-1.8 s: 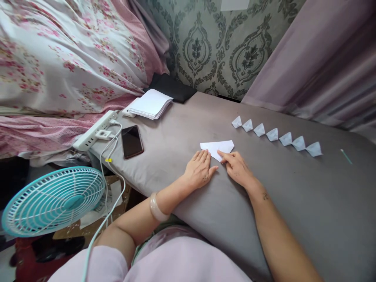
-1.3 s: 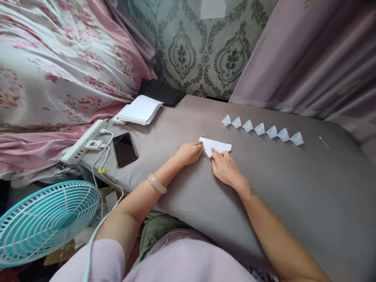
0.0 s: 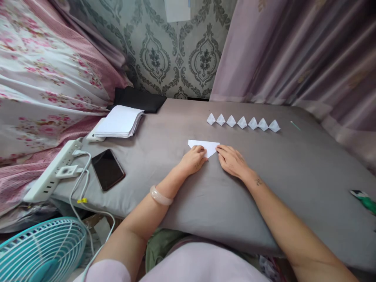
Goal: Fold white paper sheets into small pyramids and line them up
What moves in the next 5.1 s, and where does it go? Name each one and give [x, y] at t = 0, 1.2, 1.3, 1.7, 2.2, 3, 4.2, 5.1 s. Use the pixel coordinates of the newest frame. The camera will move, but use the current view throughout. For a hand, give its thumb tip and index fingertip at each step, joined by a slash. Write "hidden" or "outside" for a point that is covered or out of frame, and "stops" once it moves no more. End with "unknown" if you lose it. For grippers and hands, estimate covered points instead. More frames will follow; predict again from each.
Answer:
left hand: [207, 158]/[208, 155] [206, 158]/[205, 155] [206, 158]/[204, 154] [198, 150]/[200, 144] [193, 146]/[196, 146] [191, 147]/[196, 148] [198, 154]/[197, 151] [191, 144]/[190, 141]
right hand: [220, 154]/[214, 150] [206, 146]/[204, 143] [207, 146]/[202, 144] [207, 146]/[202, 147] [209, 147]/[204, 148] [218, 150]/[209, 150] [206, 155]/[205, 146] [217, 148]/[219, 142]

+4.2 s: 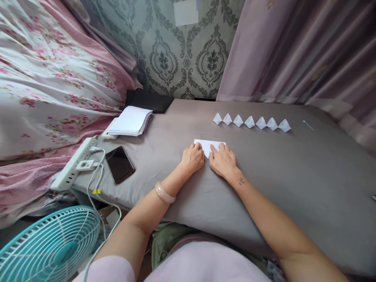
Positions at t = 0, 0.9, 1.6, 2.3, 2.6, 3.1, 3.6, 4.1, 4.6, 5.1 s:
folded white paper sheet: [207, 146] [210, 148] [213, 146] [216, 143] [214, 146] [213, 146] [213, 146] [213, 147] [213, 146] [217, 147]
left hand: [203, 152]/[202, 150] [197, 143]/[196, 140] [203, 138]/[199, 137] [204, 143]/[204, 143] [203, 147]/[201, 149] [201, 149]/[199, 149] [200, 148]/[195, 151] [198, 147]/[194, 151] [199, 148]/[195, 150] [203, 152]/[214, 151]
right hand: [211, 153]/[211, 145] [223, 147]/[225, 142] [225, 145]/[226, 138] [232, 146]/[227, 147] [229, 150]/[223, 151] [228, 151]/[228, 154] [228, 150]/[230, 155] [228, 151]/[230, 156] [227, 151]/[231, 155] [229, 148]/[236, 155]

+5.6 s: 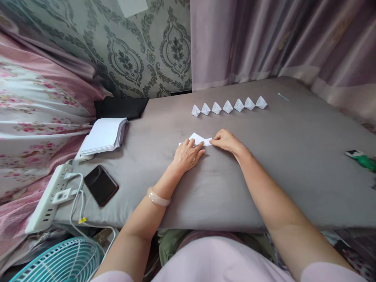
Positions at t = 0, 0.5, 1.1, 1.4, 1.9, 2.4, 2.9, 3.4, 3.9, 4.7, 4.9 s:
folded white paper sheet: [197, 139] [196, 140] [194, 141] [193, 141] [195, 141] [198, 134] [201, 136] [190, 140] [172, 131] [171, 138] [171, 138]
left hand: [205, 151]/[203, 143] [205, 153]/[205, 144] [196, 156]/[188, 145] [196, 156]/[185, 146] [192, 151]/[185, 152] [188, 143]/[188, 144] [193, 142]/[194, 145] [185, 127]/[189, 123] [164, 113]/[172, 112] [165, 124]/[166, 117] [165, 124]/[167, 117]
right hand: [211, 142]/[216, 146] [211, 141]/[210, 138] [195, 152]/[193, 144] [198, 151]/[201, 144] [210, 148]/[208, 148] [221, 132]/[217, 131] [203, 130]/[204, 128] [186, 136]/[189, 126] [173, 120]/[171, 117] [169, 129]/[165, 118] [169, 128]/[166, 119]

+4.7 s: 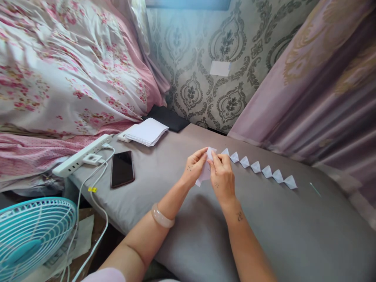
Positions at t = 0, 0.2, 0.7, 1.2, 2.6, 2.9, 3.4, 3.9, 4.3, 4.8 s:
folded white paper sheet: [206, 168] [206, 168] [208, 170] [210, 172] [215, 173] [212, 176] [206, 170] [207, 169] [208, 171] [210, 172]
left hand: [209, 155]/[210, 149] [209, 155]/[210, 149] [212, 157]/[213, 152] [214, 159]/[217, 154] [217, 163]/[222, 157] [219, 163]/[221, 159] [210, 154]/[213, 158] [208, 152]/[210, 155] [208, 152]/[209, 154] [211, 155]/[212, 155]
right hand: [211, 161]/[210, 150] [211, 160]/[210, 151] [216, 158]/[212, 154] [219, 158]/[215, 159] [220, 159]/[217, 158] [219, 160]/[216, 161] [212, 159]/[207, 163] [210, 160]/[206, 167] [212, 161]/[212, 157] [212, 159]/[213, 156]

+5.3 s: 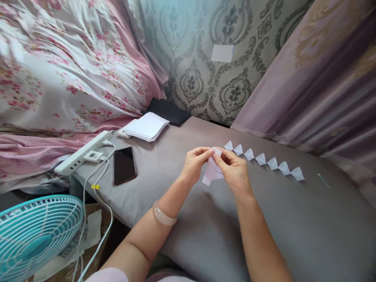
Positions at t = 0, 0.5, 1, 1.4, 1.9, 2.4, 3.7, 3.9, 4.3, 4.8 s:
folded white paper sheet: [212, 168] [209, 170] [209, 170] [208, 171] [212, 172] [211, 170] [213, 176] [212, 177] [215, 175] [228, 170]
left hand: [214, 150]/[213, 152] [214, 149]/[212, 152] [214, 150]/[213, 151] [215, 152]/[216, 149] [215, 152]/[215, 151] [216, 152]/[213, 151] [216, 158]/[214, 159] [216, 158]/[212, 159] [214, 155]/[214, 156] [228, 169]/[230, 166]
right hand: [214, 154]/[213, 149] [214, 155]/[211, 147] [216, 155]/[210, 146] [217, 159]/[212, 144] [220, 157]/[213, 148] [216, 154]/[213, 155] [214, 161]/[213, 163] [212, 161]/[212, 163] [216, 162]/[214, 161] [220, 159]/[221, 163]

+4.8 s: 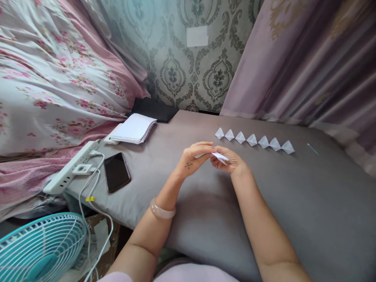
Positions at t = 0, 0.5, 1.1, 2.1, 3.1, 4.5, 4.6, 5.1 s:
folded white paper sheet: [218, 157] [206, 147] [204, 151] [202, 147] [200, 148] [209, 153] [209, 153] [200, 158]
left hand: [215, 155]/[218, 152] [203, 141]/[203, 144] [202, 140]/[202, 137] [201, 141]/[202, 133] [202, 141]/[201, 131] [210, 146]/[213, 136] [209, 146]/[213, 137] [202, 141]/[206, 140]
right hand: [209, 147]/[211, 151] [216, 135]/[214, 136] [206, 142]/[207, 141] [206, 142]/[201, 135] [206, 145]/[199, 131] [213, 137]/[210, 140] [212, 138]/[210, 141] [204, 143]/[202, 141]

